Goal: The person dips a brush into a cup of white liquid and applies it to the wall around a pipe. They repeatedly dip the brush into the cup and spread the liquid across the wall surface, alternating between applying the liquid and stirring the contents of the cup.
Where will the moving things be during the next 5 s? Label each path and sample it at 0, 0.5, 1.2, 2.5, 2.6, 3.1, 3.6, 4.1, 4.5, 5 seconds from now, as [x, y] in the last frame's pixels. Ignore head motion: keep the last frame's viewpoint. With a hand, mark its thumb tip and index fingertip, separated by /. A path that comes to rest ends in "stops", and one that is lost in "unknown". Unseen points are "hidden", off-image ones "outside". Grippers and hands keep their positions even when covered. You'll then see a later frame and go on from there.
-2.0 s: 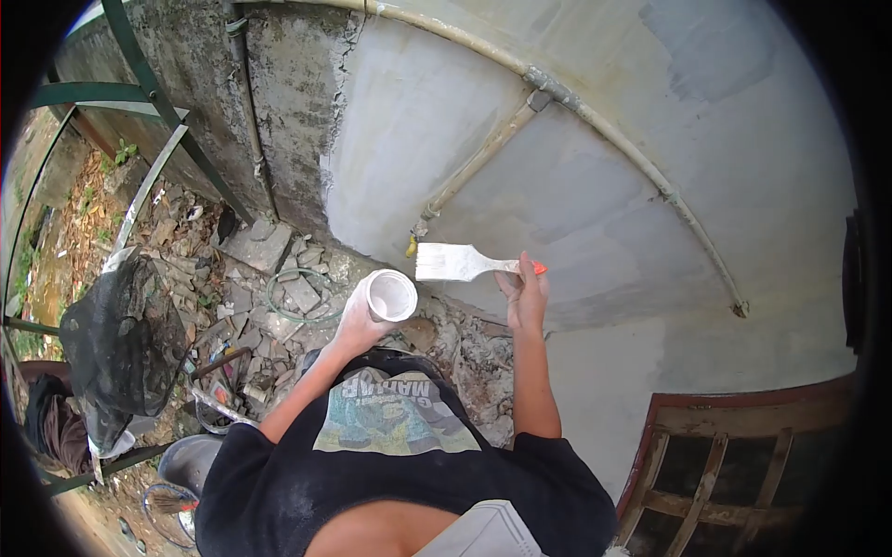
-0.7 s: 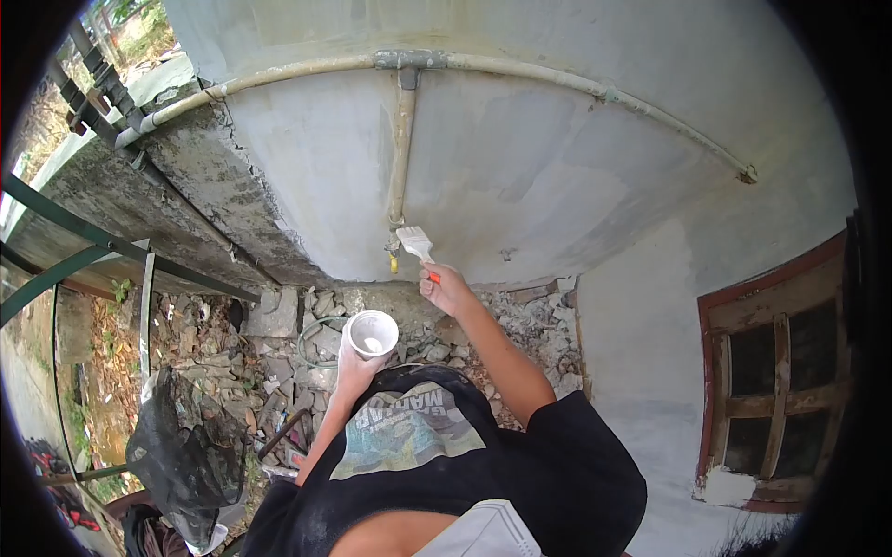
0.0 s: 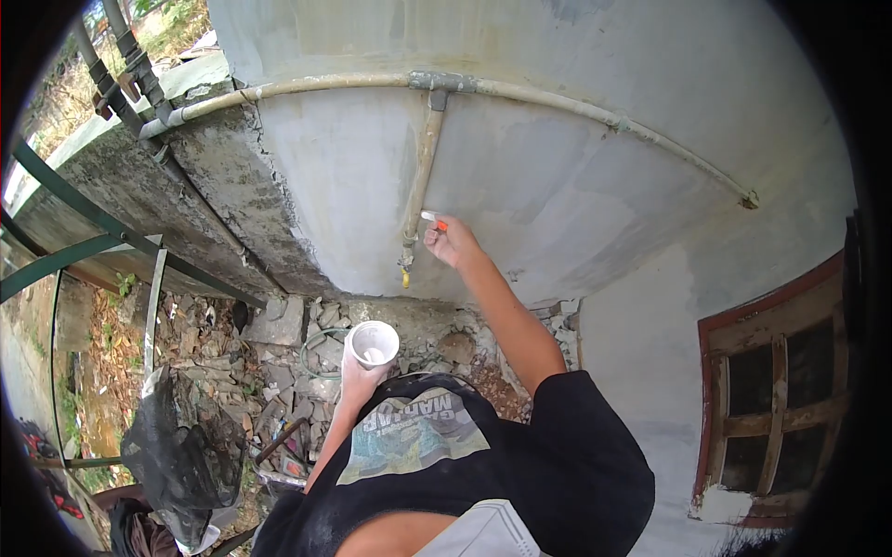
white plastic cup: [372, 345] [375, 338] [392, 326] [400, 344] [396, 341] [397, 307] [425, 256] [423, 260] [413, 272] [393, 282]
white paintbrush with orange handle tip: [433, 220] [465, 151] [439, 335] [403, 341] [406, 337] [455, 280] [478, 239] [478, 249] [475, 179] [473, 166]
left hand: [393, 361]/[367, 331] [395, 353]/[370, 325] [407, 343]/[385, 307] [414, 361]/[396, 322] [412, 357]/[393, 320] [416, 320]/[395, 285] [445, 270]/[423, 233] [442, 273]/[418, 239] [430, 284]/[405, 255] [413, 293]/[385, 267]
right hand: [432, 214]/[436, 219] [469, 138]/[485, 152] [473, 344]/[467, 331] [414, 347]/[414, 337] [420, 343]/[420, 331] [484, 267]/[480, 268] [512, 228]/[506, 230] [510, 240]/[505, 240] [490, 184]/[489, 174] [489, 173]/[491, 165]

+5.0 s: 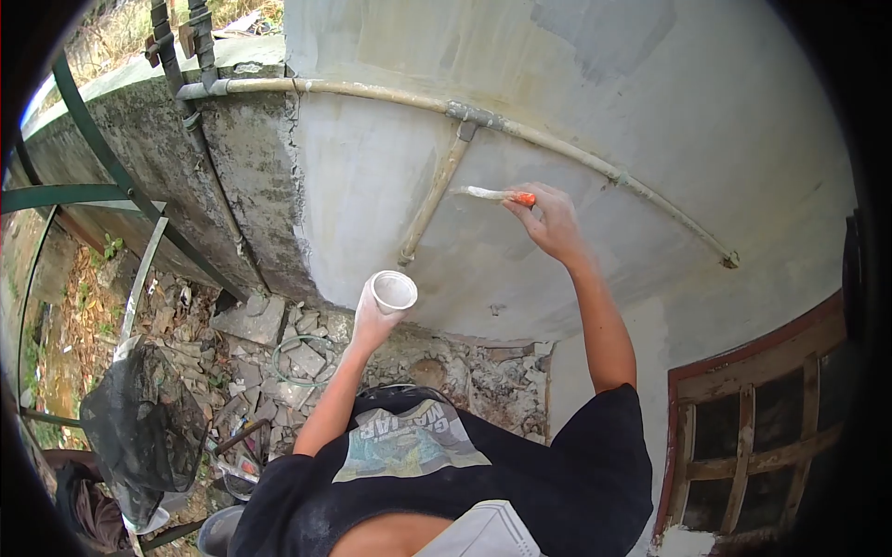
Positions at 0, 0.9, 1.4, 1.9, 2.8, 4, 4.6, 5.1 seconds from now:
white plastic cup: [392, 292] [392, 302] [387, 311] [380, 311] [388, 311] [394, 318] [410, 324] [375, 363]
white paintbrush with orange handle tip: [492, 195] [504, 167] [447, 242] [480, 177] [458, 241] [460, 248] [550, 185] [444, 244]
left hand: [409, 306]/[387, 277] [409, 316]/[388, 286] [404, 328]/[383, 295] [396, 327]/[374, 296] [404, 326]/[384, 295] [411, 334]/[389, 304] [427, 337]/[402, 311] [394, 373]/[364, 352]
right hand: [505, 203]/[507, 197] [517, 175]/[520, 169] [457, 241]/[459, 237] [489, 176]/[493, 173] [467, 243]/[470, 239] [468, 248]/[471, 245] [553, 203]/[558, 198] [447, 244]/[453, 241]

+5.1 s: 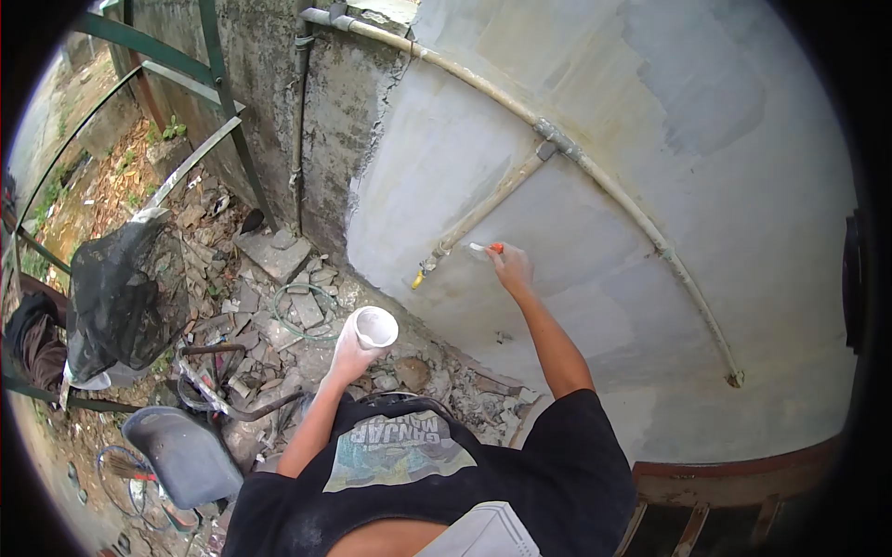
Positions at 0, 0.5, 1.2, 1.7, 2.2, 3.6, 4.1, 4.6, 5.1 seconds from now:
white plastic cup: [374, 329] [331, 324] [327, 311] [324, 310] [328, 313] [432, 353] [453, 378] [419, 363] [380, 371]
white paintbrush with orange handle tip: [484, 249] [519, 237] [511, 248] [467, 255] [476, 258] [510, 382] [513, 395] [497, 323] [486, 265]
left hand: [387, 346]/[369, 314] [346, 340]/[323, 313] [339, 326]/[321, 296] [335, 327]/[319, 297] [339, 329]/[323, 298] [436, 373]/[435, 339] [462, 395]/[455, 363] [432, 384]/[419, 349] [397, 386]/[379, 359]
right hand: [487, 250]/[492, 251] [525, 248]/[531, 245] [512, 261]/[519, 258] [471, 260]/[477, 258] [482, 264]/[487, 262] [526, 387]/[522, 390] [527, 399]/[523, 400] [513, 356]/[508, 353] [476, 290]/[468, 288]

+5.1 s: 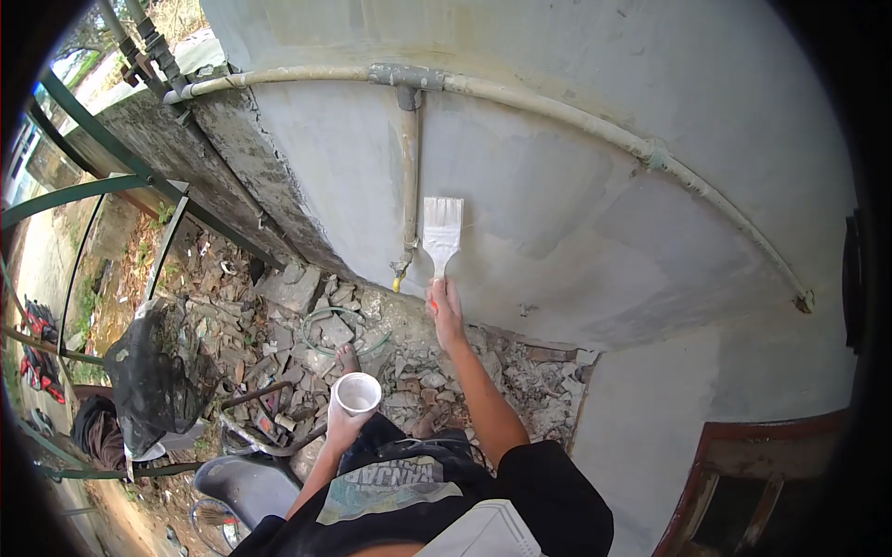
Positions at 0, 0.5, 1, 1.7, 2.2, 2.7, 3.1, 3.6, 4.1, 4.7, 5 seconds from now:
white plastic cup: [357, 395] [341, 386] [336, 384] [350, 396] [396, 402] [481, 365] [496, 379] [506, 419] [500, 413] [495, 392] [467, 388]
white paintbrush with orange handle tip: [440, 251] [432, 241] [427, 265] [450, 242] [483, 363] [564, 393] [560, 416] [535, 442] [514, 435] [569, 403] [546, 373]
left hand: [376, 408]/[355, 383] [362, 396]/[338, 373] [356, 396]/[333, 371] [369, 408]/[347, 384] [415, 416]/[397, 386] [490, 387]/[485, 347] [502, 398]/[500, 354] [506, 435]/[514, 397] [502, 431]/[503, 390] [510, 417]/[500, 365] [488, 410]/[470, 358]
right hand: [435, 283]/[428, 283] [426, 257]/[418, 263] [421, 279]/[416, 283] [436, 262]/[435, 261] [481, 379]/[478, 387] [568, 424]/[563, 423] [579, 451]/[579, 440] [538, 452]/[543, 444] [515, 442]/[521, 431] [609, 393]/[604, 388] [599, 355]/[589, 364]

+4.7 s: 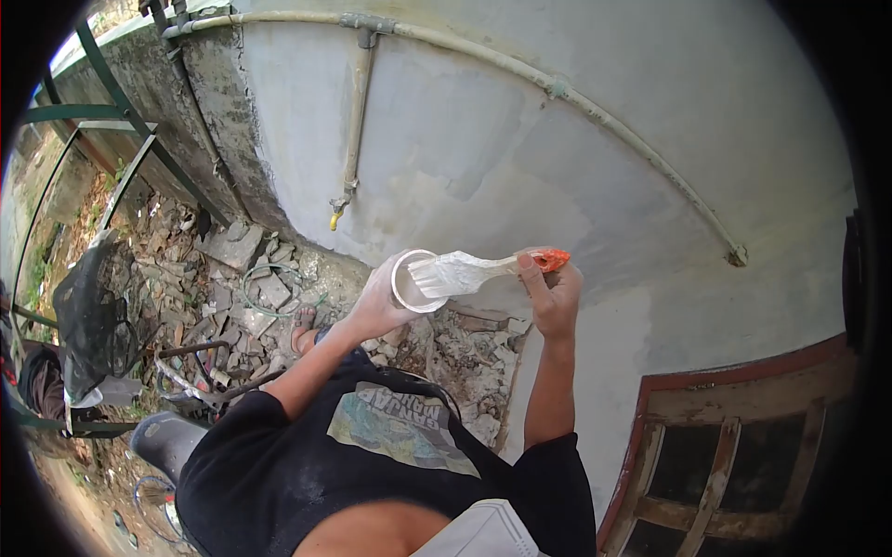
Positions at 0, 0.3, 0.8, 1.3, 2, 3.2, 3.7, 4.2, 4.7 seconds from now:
white plastic cup: [417, 281] [390, 273] [357, 214] [356, 17] [309, 43] [285, 57] [288, 61] [289, 69] [287, 62]
white paintbrush with orange handle tip: [484, 270] [463, 256] [438, 188] outside outside outside outside outside outside
left hand: [431, 307]/[422, 257] [410, 295]/[394, 246] [375, 240]/[366, 190] [369, 34]/[365, 8] [316, 57]/[316, 31] [291, 73]/[293, 43] [294, 77]/[295, 47] [292, 88]/[297, 53] [296, 84]/[287, 41]
right hand: [520, 255]/[517, 260] [511, 237]/[504, 250] [493, 156]/[485, 171] outside outside outside outside outside outside

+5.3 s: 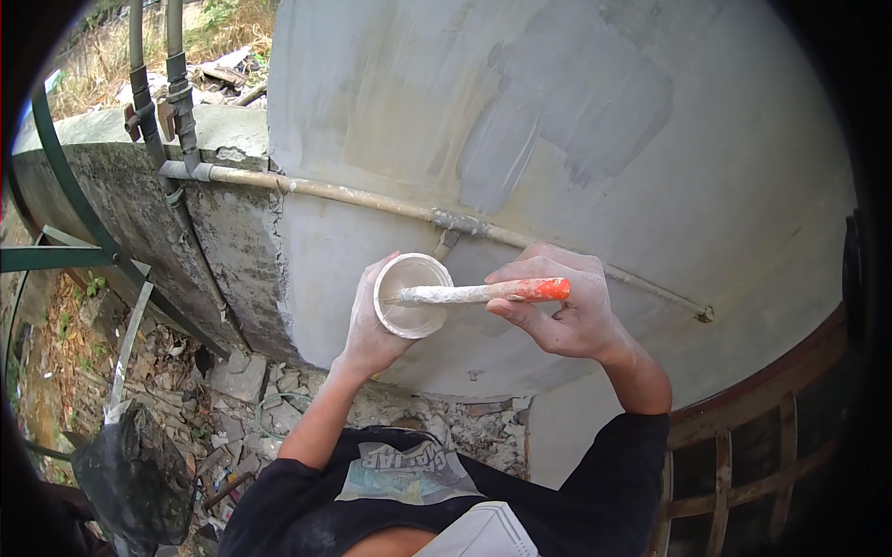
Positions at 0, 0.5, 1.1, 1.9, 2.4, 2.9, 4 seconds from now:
white plastic cup: [413, 297] [421, 296] [449, 229] [428, 240] [419, 247] [416, 251] [438, 256]
white paintbrush with orange handle tip: [467, 294] [439, 304] [535, 139] [541, 98] [488, 139] [505, 160] [612, 116]
left hand: [432, 324]/[395, 257] [442, 325]/[407, 255] [470, 256]/[444, 206] [454, 267]/[422, 213] [444, 276]/[411, 216] [441, 279]/[408, 219] [461, 284]/[434, 223]
right hand: [489, 312]/[494, 292] [450, 320]/[452, 300] [567, 133]/[572, 129] [559, 103]/[569, 101] [501, 136]/[515, 130] [526, 152]/[539, 147] [630, 115]/[635, 112]

